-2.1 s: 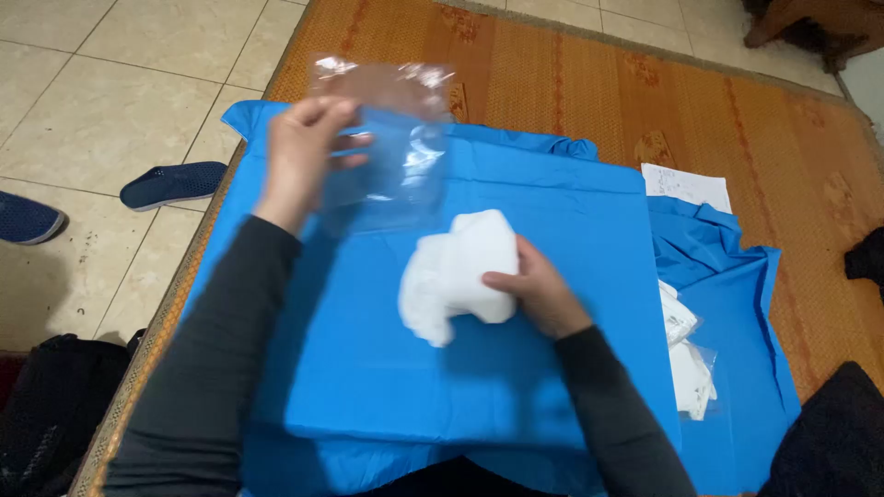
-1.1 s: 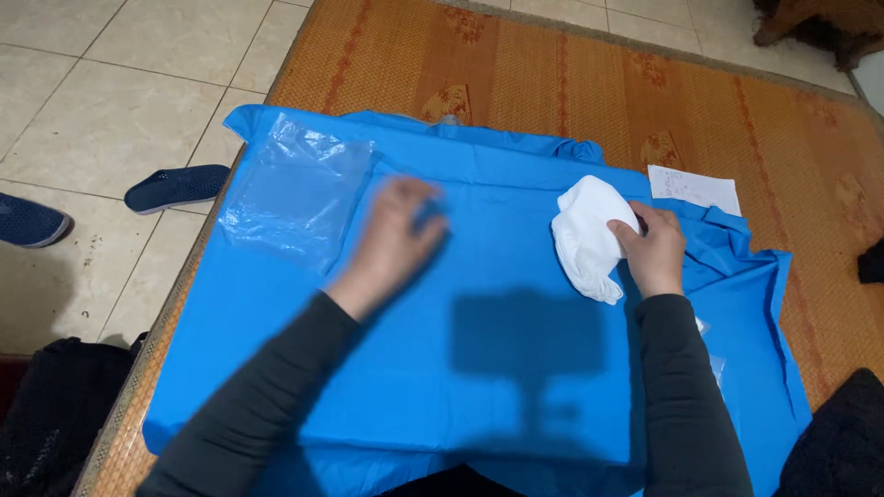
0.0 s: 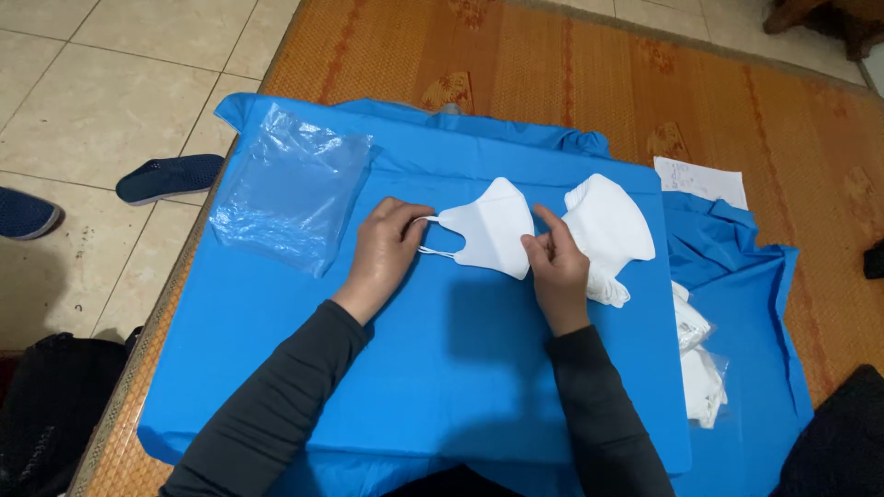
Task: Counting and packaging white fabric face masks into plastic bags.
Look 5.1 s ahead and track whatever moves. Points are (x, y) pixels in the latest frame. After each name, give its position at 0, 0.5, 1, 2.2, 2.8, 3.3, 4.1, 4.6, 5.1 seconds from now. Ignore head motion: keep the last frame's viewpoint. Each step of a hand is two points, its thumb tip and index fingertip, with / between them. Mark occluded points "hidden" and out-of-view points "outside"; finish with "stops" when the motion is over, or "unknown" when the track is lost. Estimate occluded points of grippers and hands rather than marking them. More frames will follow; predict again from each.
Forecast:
white fabric face mask: hidden hidden hidden hidden (604, 219) (602, 218) (493, 230) (483, 234) (481, 235)
left hand: (423, 224)/(433, 213) (418, 235)/(427, 223) (412, 230)/(417, 223) (416, 237)/(420, 224) (425, 240)/(423, 222) (425, 238)/(422, 220) (421, 228)/(429, 210) (415, 234)/(424, 221) (417, 232)/(426, 225)
right hand: (529, 236)/(537, 212) (517, 236)/(512, 228) (496, 241)/(513, 226) (524, 239)/(533, 226) (603, 245)/(648, 217) (608, 244)/(643, 217) (524, 245)/(536, 216) (513, 244)/(508, 235) (521, 249)/(507, 235)

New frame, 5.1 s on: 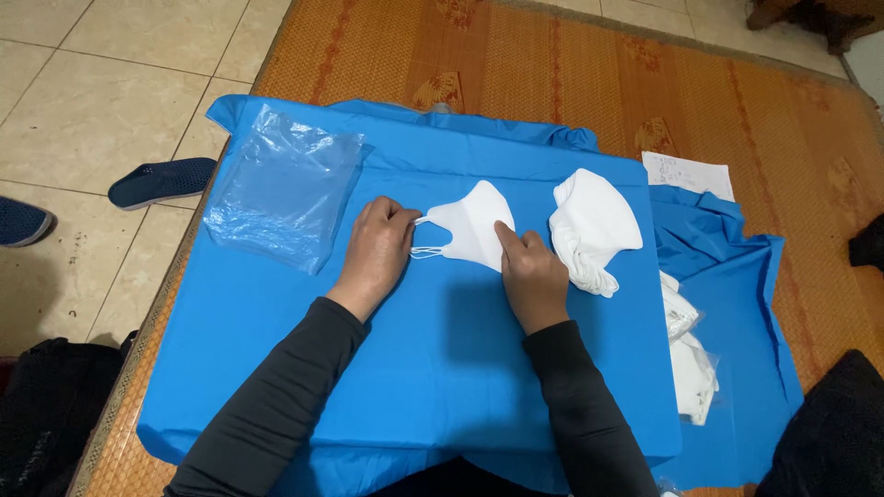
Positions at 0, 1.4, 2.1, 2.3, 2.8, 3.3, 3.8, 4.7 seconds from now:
white fabric face mask: hidden (594, 214) (491, 218) (484, 219) (476, 223) stops
white fabric face mask: hidden hidden hidden hidden hidden hidden (599, 214) (585, 199)
left hand: (412, 223)/(420, 215) (426, 224)/(416, 202) (423, 220)/(429, 195) (420, 221)/(430, 205) (413, 222)/(423, 210) (417, 226)/(421, 213) (430, 225)/(420, 208) (437, 221)/(426, 199)
right hand: (516, 239)/(501, 225) (630, 222)/(634, 215) (526, 234)/(539, 205) (518, 235)/(521, 209) (508, 235)/(501, 226) (515, 237)/(507, 221) (608, 236)/(651, 211) (628, 216)/(634, 209)

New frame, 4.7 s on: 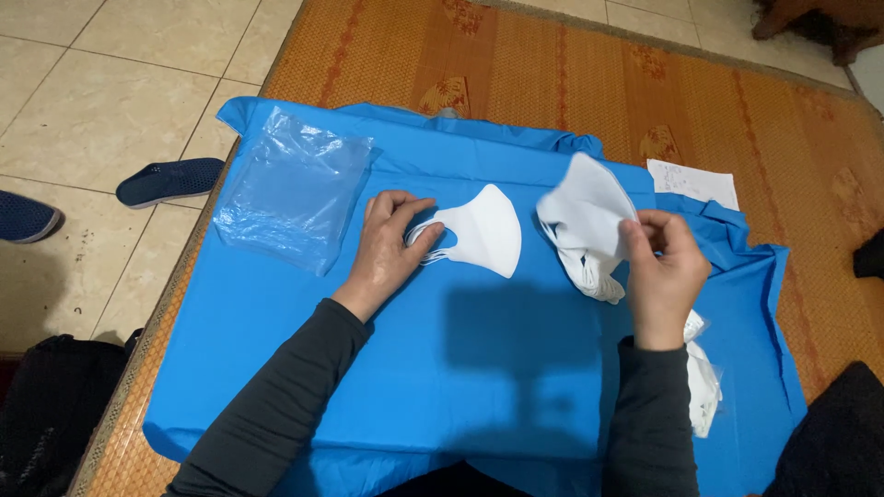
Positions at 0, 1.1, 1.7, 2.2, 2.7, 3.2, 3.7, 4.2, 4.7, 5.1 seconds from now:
white fabric face mask: (590, 206) (484, 227) (482, 229) (482, 234) (482, 234) (482, 234) (482, 234) hidden hidden hidden
white fabric face mask: hidden hidden hidden hidden (598, 221) (602, 218) (599, 224) (496, 220) (486, 227) (481, 228)
left hand: (442, 226)/(432, 204) (424, 234)/(429, 216) (416, 228)/(427, 219) (431, 233)/(423, 214) (429, 227)/(423, 214) (430, 227)/(424, 215) (434, 226)/(430, 208) (438, 232)/(434, 188) (425, 232)/(431, 214) (418, 231)/(427, 218)
right hand: (632, 223)/(638, 216) (515, 244)/(512, 219) (517, 246)/(506, 234) (596, 242)/(617, 213) (596, 250)/(638, 219) (597, 251)/(645, 211) (634, 234)/(639, 225) (528, 246)/(532, 223) (517, 245)/(519, 219) (512, 245)/(502, 228)

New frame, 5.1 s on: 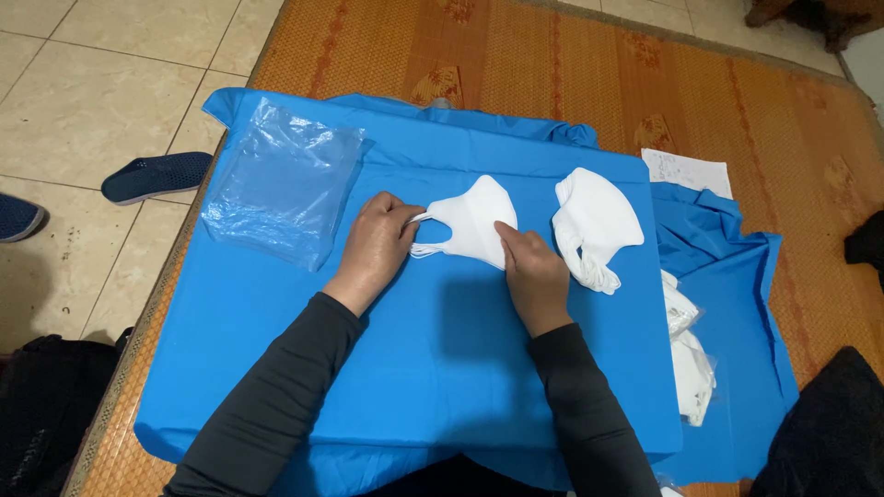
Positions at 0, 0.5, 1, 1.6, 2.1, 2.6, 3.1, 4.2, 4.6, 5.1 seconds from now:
white fabric face mask: hidden hidden hidden (596, 211) (576, 205) (492, 214) (480, 221) stops
left hand: (414, 226)/(422, 213) (413, 224)/(419, 212) (431, 229)/(422, 208) (429, 217)/(419, 206) (434, 217)/(423, 196) (422, 211)/(428, 184) (422, 229)/(424, 207) (426, 216)/(415, 200) stops
right hand: (509, 238)/(499, 222) (509, 239)/(498, 222) (602, 232)/(615, 204) (603, 239)/(638, 205) (620, 218)/(623, 211) (532, 232)/(542, 200) (514, 234)/(497, 215) (607, 233)/(622, 201) (605, 236)/(637, 206) (623, 226)/(635, 213)

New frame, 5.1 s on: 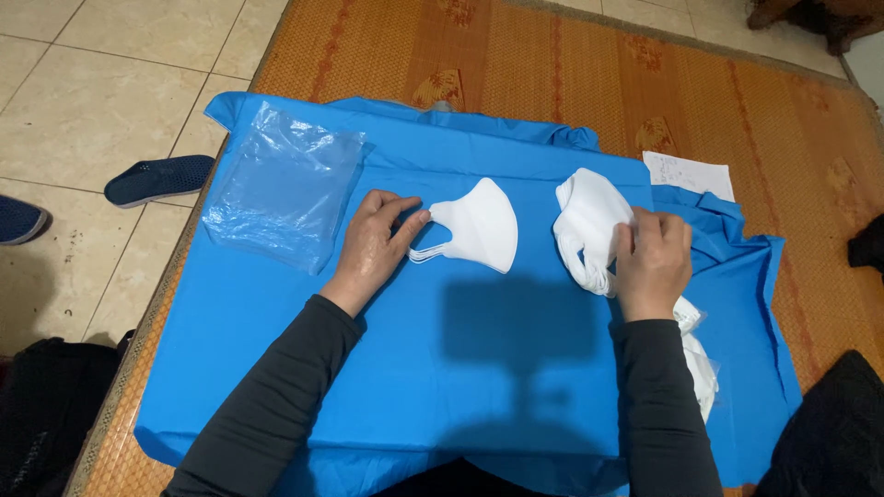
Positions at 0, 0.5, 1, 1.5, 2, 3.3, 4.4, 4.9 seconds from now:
white fabric face mask: (597, 214) (577, 200) (491, 208) (481, 219) (480, 221) (481, 224) (481, 224) hidden
white fabric face mask: hidden hidden hidden hidden hidden (599, 212) (597, 216) (506, 205)
left hand: (426, 211)/(417, 204) (435, 213)/(429, 187) (417, 211)/(422, 180) (422, 231)/(427, 208) (417, 227)/(425, 215) (417, 204)/(416, 201) (421, 207)/(419, 198) (460, 245)/(450, 179)
right hand: (625, 226)/(636, 213) (618, 220)/(621, 208) (527, 235)/(541, 200) (514, 239)/(510, 211) (513, 242)/(503, 224) (609, 239)/(638, 202) (626, 232)/(635, 214) (542, 238)/(549, 211)

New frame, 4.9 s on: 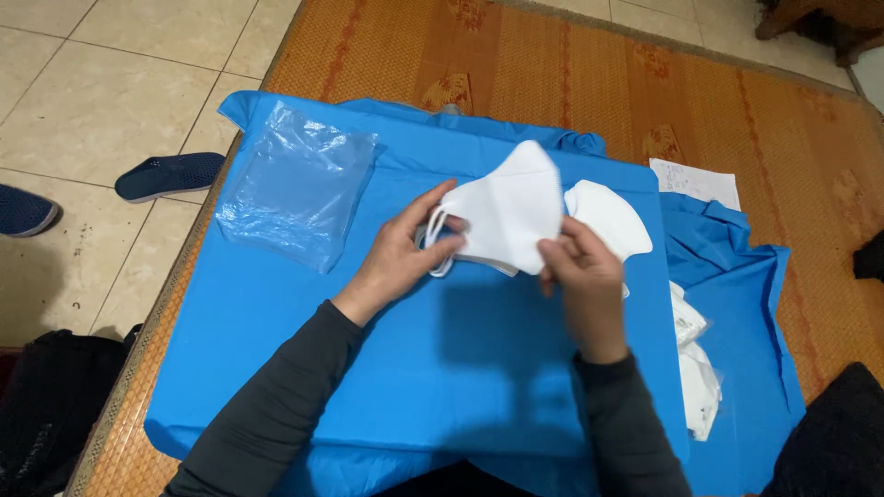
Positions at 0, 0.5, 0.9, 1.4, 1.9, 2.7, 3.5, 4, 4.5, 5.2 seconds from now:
white fabric face mask: (511, 208) (487, 222) (486, 222) (485, 226) (487, 227) (487, 227) hidden hidden hidden hidden
white fabric face mask: hidden hidden hidden hidden hidden (605, 226) (498, 217) (486, 223) stops
left hand: (464, 248)/(456, 181) (428, 226)/(436, 206) (427, 235)/(436, 211) (424, 235)/(431, 218) (434, 217)/(426, 204) (429, 209)/(424, 201) (424, 215)/(432, 192) (429, 229)/(430, 208) (417, 227)/(427, 213) (432, 217)/(422, 203)
right hand: (546, 242)/(553, 215) (521, 241)/(526, 214) (517, 246)/(508, 226) (521, 249)/(506, 228) (616, 244)/(641, 206) (642, 226)/(646, 223) (539, 234)/(550, 206) (521, 236)/(513, 214) (520, 238)/(503, 223) (613, 226)/(616, 205)

